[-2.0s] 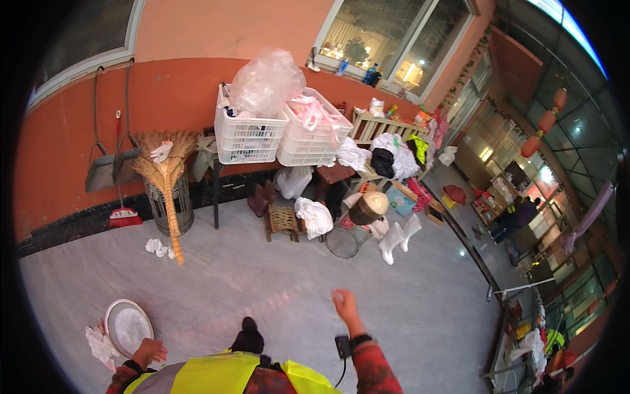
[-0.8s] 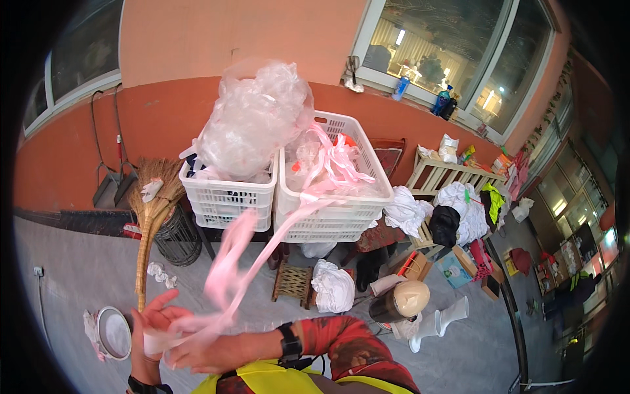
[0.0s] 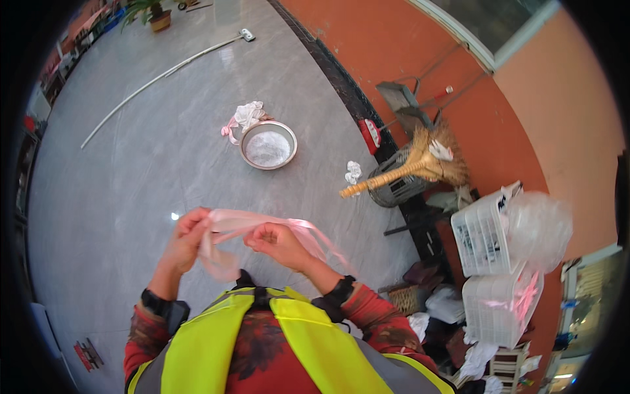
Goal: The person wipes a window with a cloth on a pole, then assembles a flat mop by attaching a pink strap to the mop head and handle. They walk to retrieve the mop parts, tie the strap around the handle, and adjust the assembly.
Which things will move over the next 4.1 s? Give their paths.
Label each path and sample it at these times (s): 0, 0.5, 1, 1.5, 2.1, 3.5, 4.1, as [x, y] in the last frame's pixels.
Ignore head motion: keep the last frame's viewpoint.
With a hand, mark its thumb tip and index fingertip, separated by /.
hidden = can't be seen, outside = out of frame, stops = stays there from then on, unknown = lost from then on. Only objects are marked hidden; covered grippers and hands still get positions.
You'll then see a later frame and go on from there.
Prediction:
pink ribbon strap: [251, 223] [166, 108] [136, 55] [145, 22] [168, 4] [211, 6] [200, 4]
left hand: [216, 222]/[220, 224] [145, 153]/[144, 150] [138, 66]/[137, 65] [145, 26]/[144, 26] [169, 10]/[169, 11] [188, 6]/[188, 5] [188, 2]/[189, 3]
right hand: [253, 238]/[248, 238] [185, 115]/[181, 128] [145, 68]/[143, 76] [164, 30]/[163, 31] [180, 2]/[181, 2] outside outside

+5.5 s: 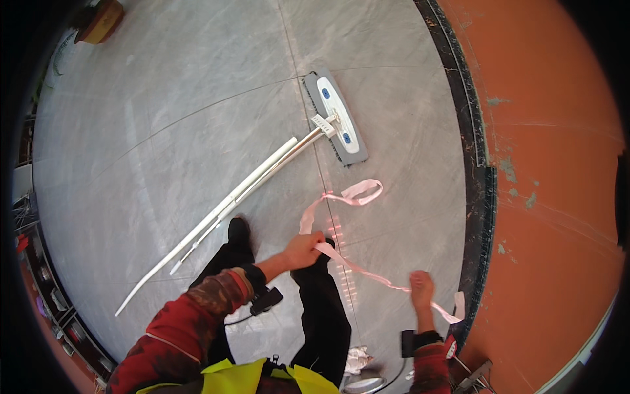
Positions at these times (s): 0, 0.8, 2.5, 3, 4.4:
pink ribbon strap: [325, 246] [328, 195] [310, 165] [313, 167] [316, 170]
white and gray flat mop: [288, 159] [300, 146] [302, 138] [304, 145] [292, 139]
left hand: [319, 247]/[321, 242] [269, 180]/[263, 166] [249, 182]/[246, 179] [245, 199]/[241, 199] [252, 199]/[249, 199]
right hand: [407, 280]/[408, 275] [301, 173]/[301, 172] [357, 138]/[346, 127] [357, 134]/[345, 124] [349, 131]/[344, 126]

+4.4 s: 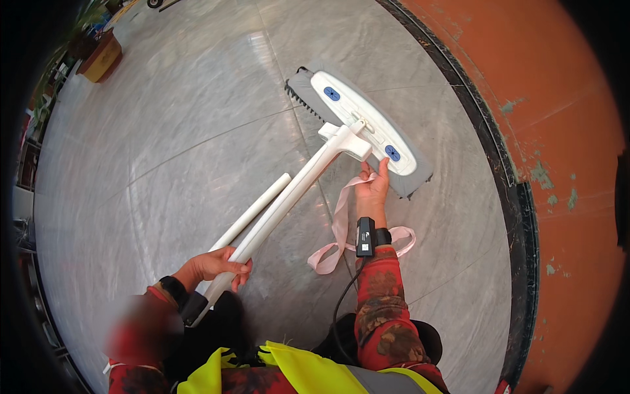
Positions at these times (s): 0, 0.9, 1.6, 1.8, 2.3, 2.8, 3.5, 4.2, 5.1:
pink ribbon strap: [341, 225] [342, 239] [373, 264] [386, 270] [349, 285] [350, 279] [302, 287] [300, 252] [339, 292]
white and gray flat mop: [307, 175] [297, 178] [296, 178] [297, 177] [301, 171] [305, 169] [302, 183] [321, 191] [329, 190]
long white plastic pole: [236, 229] [236, 229] [236, 229] [236, 229] [256, 245] [259, 242] [265, 259] [267, 262] [271, 268]
left hand: [249, 271]/[245, 272] [248, 259]/[243, 248] [248, 261]/[247, 245] [245, 266]/[247, 251] [244, 260]/[244, 240] [247, 259]/[245, 242] [256, 274]/[256, 250] [285, 209]/[286, 212] [316, 232]/[320, 230]
right hand: [389, 157]/[376, 155] [360, 162]/[348, 163] [303, 246]/[297, 249] [339, 235]/[334, 230] [334, 327]/[335, 314] [399, 310]/[401, 310] [299, 220]/[293, 205] [292, 217]/[289, 208] [319, 222]/[316, 212]

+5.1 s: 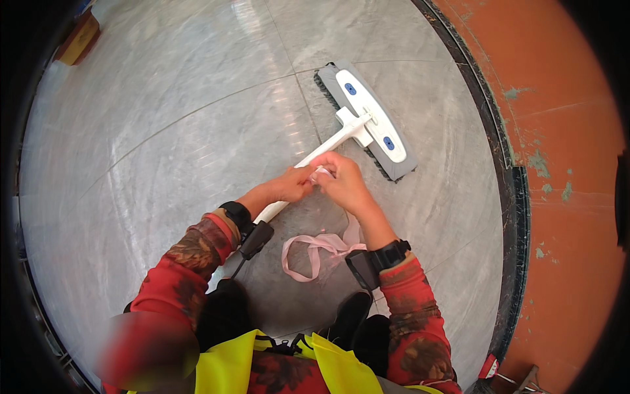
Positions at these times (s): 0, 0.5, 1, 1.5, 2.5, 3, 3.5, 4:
pink ribbon strap: [330, 241] [325, 240] [314, 240] [328, 231] [319, 229] stops
long white plastic pole: [270, 213] [272, 209] [273, 209] [266, 214] [285, 197] [264, 216] stops
left hand: [312, 186]/[316, 185] [312, 176]/[315, 177] [312, 179]/[320, 174] [266, 169]/[268, 166] [277, 145]/[280, 150] [294, 169]/[306, 153] [308, 175]/[311, 174] [301, 179]/[310, 175]
right hand: [313, 174]/[311, 165] [316, 173]/[311, 167] [315, 167]/[307, 158] [336, 188]/[335, 187] [323, 154]/[321, 168] [303, 164]/[302, 163] [314, 165]/[312, 165] [340, 165]/[334, 166]

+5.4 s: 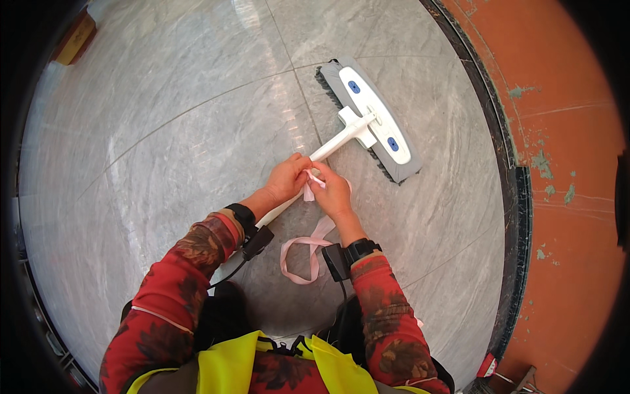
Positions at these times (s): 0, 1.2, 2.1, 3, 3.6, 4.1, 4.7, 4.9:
pink ribbon strap: [320, 232] [318, 233] [315, 238] [291, 189] [297, 243] [303, 213] [331, 233] [469, 185]
white and gray flat mop: [328, 149] [324, 152] [325, 142] [335, 150] [347, 181] [342, 233] [355, 183] [355, 176]
long white plastic pole: [271, 217] [273, 211] [255, 214] [230, 247] [245, 269] [266, 288] [266, 259] [265, 252]
left hand: [303, 174]/[307, 171] [288, 174]/[289, 170] [247, 230]/[241, 210] [226, 273]/[223, 246] [239, 285]/[235, 258] [260, 298]/[256, 277] [256, 276]/[250, 255] [251, 270]/[245, 251]
right hand: [310, 180]/[312, 170] [323, 190]/[326, 191] [310, 182]/[302, 181] [264, 174]/[262, 167] [303, 151]/[306, 153] [281, 154]/[275, 151] [389, 59]/[378, 48] unknown

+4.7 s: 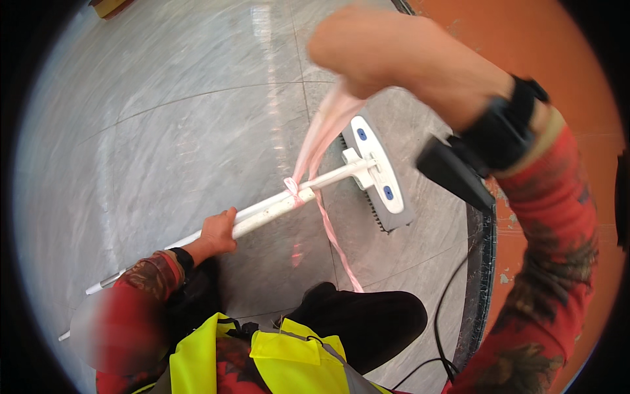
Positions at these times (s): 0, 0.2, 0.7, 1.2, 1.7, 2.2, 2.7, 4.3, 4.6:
pink ribbon strap: [313, 158] [400, 142] [463, 276] [329, 236] [306, 251] [300, 246] [289, 242] [339, 279] [308, 267]
long white plastic pole: [244, 227] [245, 220] [244, 219] [244, 221] [240, 219] [244, 222] [259, 209] [234, 211] [282, 205]
left hand: [232, 241]/[232, 220] [229, 234]/[229, 215] [230, 230]/[230, 213] [231, 232]/[230, 214] [230, 229]/[228, 212] [235, 237]/[235, 212] [253, 223]/[254, 191] [285, 212]/[284, 190] [282, 215]/[281, 191]
right hand: [357, 71]/[353, 65] [541, 100]/[534, 88] [512, 314]/[514, 313] [324, 199]/[339, 182] [307, 196]/[304, 198] [303, 201]/[300, 194] [296, 197]/[293, 191] [280, 224]/[277, 221] [310, 235]/[309, 236]

